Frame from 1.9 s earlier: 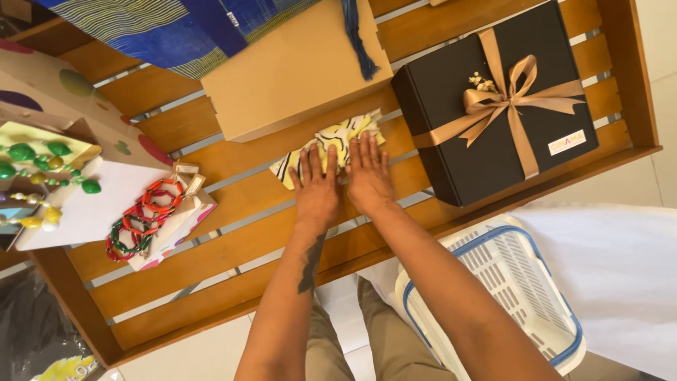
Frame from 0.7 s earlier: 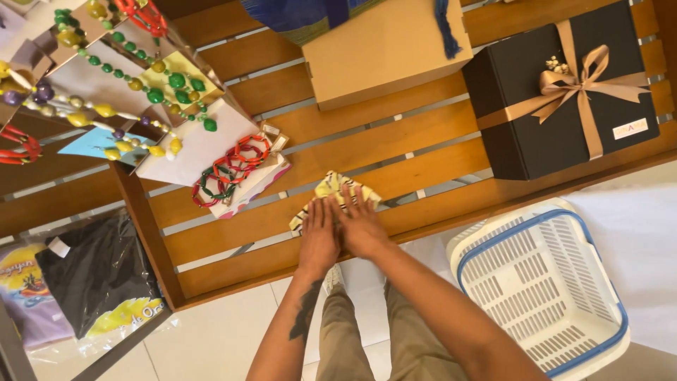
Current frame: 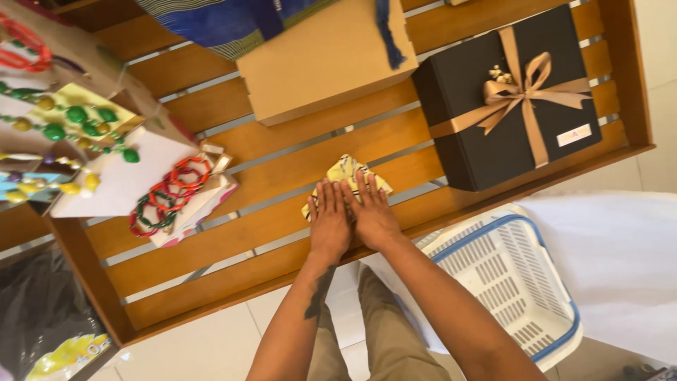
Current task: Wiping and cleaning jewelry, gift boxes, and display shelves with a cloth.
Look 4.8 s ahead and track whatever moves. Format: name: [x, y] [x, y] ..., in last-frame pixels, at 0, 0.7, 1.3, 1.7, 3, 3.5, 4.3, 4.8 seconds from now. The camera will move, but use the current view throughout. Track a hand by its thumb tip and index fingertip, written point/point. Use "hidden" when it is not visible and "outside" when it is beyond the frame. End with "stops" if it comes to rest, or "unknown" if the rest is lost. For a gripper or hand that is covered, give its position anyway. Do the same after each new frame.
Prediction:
yellow cloth with black stripes: [347, 182] [377, 210] [265, 231] [280, 210] [364, 183] [281, 222] [412, 197] [467, 164]
left hand: [349, 207]/[334, 181] [377, 233]/[378, 221] [252, 257]/[248, 243] [286, 236]/[267, 210] [360, 207]/[352, 181] [281, 251]/[264, 227] [412, 219]/[406, 203] [459, 186]/[449, 171]
right hand: [358, 211]/[343, 181] [397, 227]/[389, 212] [286, 243]/[273, 228] [288, 234]/[268, 206] [362, 206]/[359, 177] [281, 251]/[263, 226] [426, 220]/[417, 200] [474, 195]/[472, 167]

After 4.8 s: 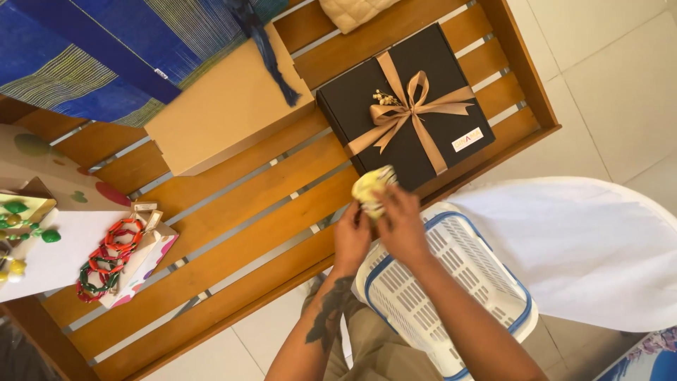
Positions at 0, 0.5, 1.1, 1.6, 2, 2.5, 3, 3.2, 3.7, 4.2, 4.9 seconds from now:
yellow cloth with black stripes: [372, 190] [328, 230] [405, 222] [489, 134] [483, 164] [414, 212] [362, 245] [366, 249] [366, 176] [364, 171] [403, 109]
black gift box with gold ribbon: [407, 113] [407, 113] [407, 113] [415, 112] [409, 131] [333, 187] [278, 215] [267, 224] [268, 215] stops
left hand: [370, 211]/[363, 197] [320, 256]/[318, 235] [384, 186]/[358, 179] [407, 175]/[372, 171] [390, 195]/[361, 183] [321, 255]/[305, 239] [267, 283]/[252, 269] [257, 292]/[231, 284] [375, 220]/[363, 189] [368, 202]/[360, 173] [363, 178]/[352, 145]
right hand: [382, 219]/[373, 194] [332, 249]/[324, 231] [419, 223]/[415, 204] [496, 129]/[512, 111] [491, 157]/[505, 141] [419, 208]/[429, 189] [369, 242]/[373, 215] [366, 247]/[362, 219] [364, 214]/[352, 187] [362, 194]/[360, 172] [383, 133]/[380, 111]

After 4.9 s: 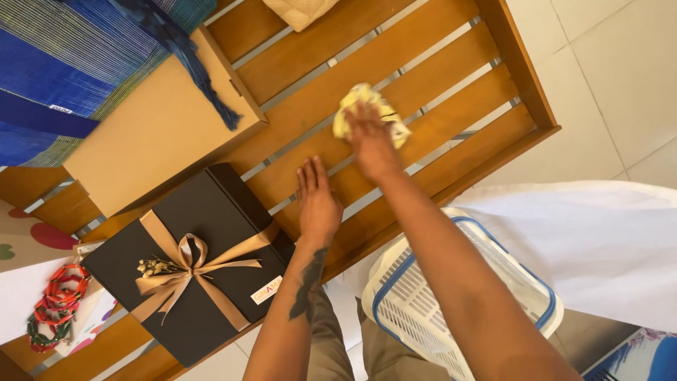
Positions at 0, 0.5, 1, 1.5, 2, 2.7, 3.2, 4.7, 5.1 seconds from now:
yellow cloth with black stripes: [368, 114] [400, 165] [331, 225] [321, 178] [335, 142] [376, 114] [377, 180] [340, 233] outside
black gift box with gold ribbon: [191, 268] [191, 268] [191, 268] [191, 268] [191, 268] [191, 268] [191, 268] [204, 330] [186, 368]
left hand: [327, 193]/[313, 158] [363, 223]/[360, 185] [328, 231]/[315, 219] [336, 218]/[318, 188] [346, 192]/[334, 157] [378, 158]/[368, 124] [378, 226]/[372, 197] outside/[160, 344] outside/[154, 377]
right hand: [347, 142]/[344, 117] [401, 197]/[382, 163] [339, 240]/[337, 221] [340, 207]/[326, 180] [342, 178]/[336, 145] [387, 143]/[382, 114] [379, 207]/[382, 182] [349, 252]/[342, 217] outside

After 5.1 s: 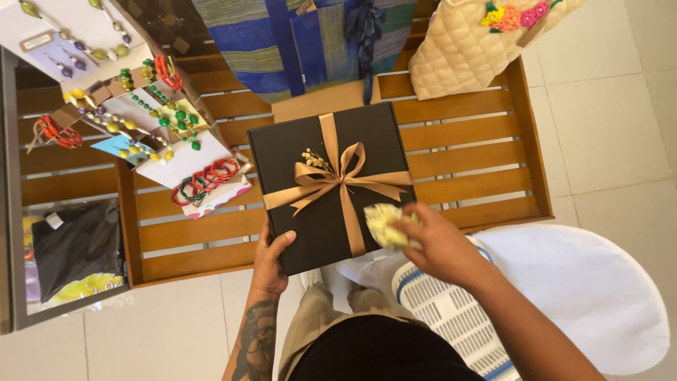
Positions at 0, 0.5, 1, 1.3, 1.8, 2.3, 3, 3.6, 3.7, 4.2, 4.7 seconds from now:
yellow cloth with black stripes: [387, 225] [337, 299] [333, 250] [351, 191] [380, 152] [393, 148] [345, 131] [306, 144] [331, 140] [399, 137] [434, 157]
black gift box with gold ribbon: [335, 185] [349, 188] [355, 197] [361, 209] [367, 212] [366, 212] [367, 215] [367, 214] [366, 215] [359, 209] [349, 201]
left hand: [290, 235]/[282, 208] [303, 233]/[285, 210] [307, 238]/[289, 213] [310, 251]/[295, 215] [312, 256]/[296, 221] [312, 256]/[295, 222] [314, 258]/[297, 226] [313, 259]/[298, 225] [310, 257]/[297, 225] [303, 251]/[291, 223] [295, 245]/[288, 216]
right hand: [399, 243]/[390, 215] [358, 300]/[334, 280] [349, 272]/[333, 250] [378, 205]/[360, 178] [373, 142]/[379, 141] [382, 128]/[392, 127] [350, 122]/[351, 110] [325, 142]/[311, 122] [348, 144]/[333, 128] [417, 149]/[404, 128] [449, 175]/[437, 152]

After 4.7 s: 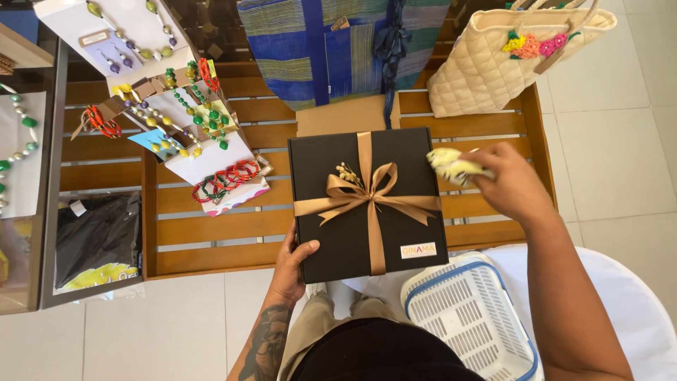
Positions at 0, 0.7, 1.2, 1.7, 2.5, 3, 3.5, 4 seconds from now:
yellow cloth with black stripes: [453, 166] [328, 268] [376, 239] [334, 271] [435, 245] [453, 191] [440, 153] [379, 137]
black gift box with gold ribbon: [368, 204] [366, 193] [359, 194] [365, 196] [355, 192] [368, 204] [381, 217] [388, 221]
left hand: [313, 243]/[307, 216] [312, 239]/[303, 216] [309, 238]/[300, 213] [315, 238]/[304, 212] [308, 236]/[299, 212] [313, 245]/[308, 219] [325, 254]/[316, 223] [330, 258]/[317, 227]
right hand: [467, 184]/[456, 161] [351, 289]/[334, 268] [389, 261]/[375, 234] [355, 293]/[336, 273] [446, 263]/[433, 241] [458, 210]/[452, 185] [453, 164]/[450, 143] [400, 148]/[390, 129]

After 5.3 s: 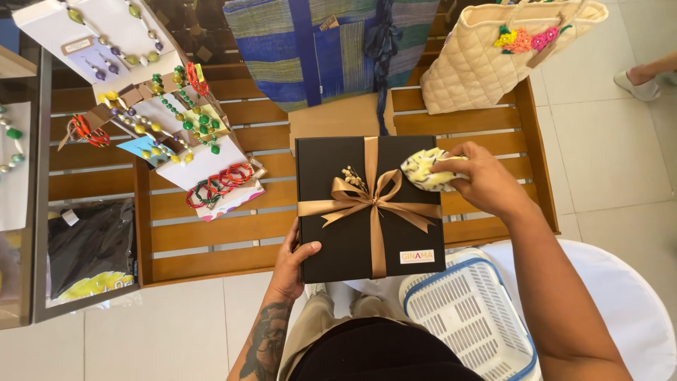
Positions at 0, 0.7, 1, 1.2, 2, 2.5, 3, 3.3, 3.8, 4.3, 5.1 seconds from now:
yellow cloth with black stripes: [428, 169] [431, 173] [398, 185] [351, 277] [401, 242] [385, 238] [373, 228] [368, 229] [345, 243] [346, 237] [371, 205]
black gift box with gold ribbon: [370, 208] [368, 204] [367, 199] [365, 194] [330, 200] [325, 227] [317, 218] [316, 218] [295, 227] [289, 225] [300, 213]
left hand: [315, 244]/[303, 219] [315, 240]/[309, 213] [314, 237]/[307, 211] [315, 233]/[305, 209] [289, 239]/[281, 221] [284, 258]/[275, 242] [280, 250]/[273, 237] [278, 246]/[274, 241] [253, 253]/[256, 251] [247, 254]/[238, 249] [369, 216]/[365, 197]
right hand: [450, 186]/[433, 173] [461, 183]/[438, 173] [419, 206]/[407, 183] [374, 285]/[355, 268] [406, 250]/[400, 235] [391, 232]/[382, 227] [378, 226]/[373, 220] [372, 227]/[370, 225] [350, 241]/[344, 234] [349, 232]/[346, 229] [377, 214]/[382, 203]

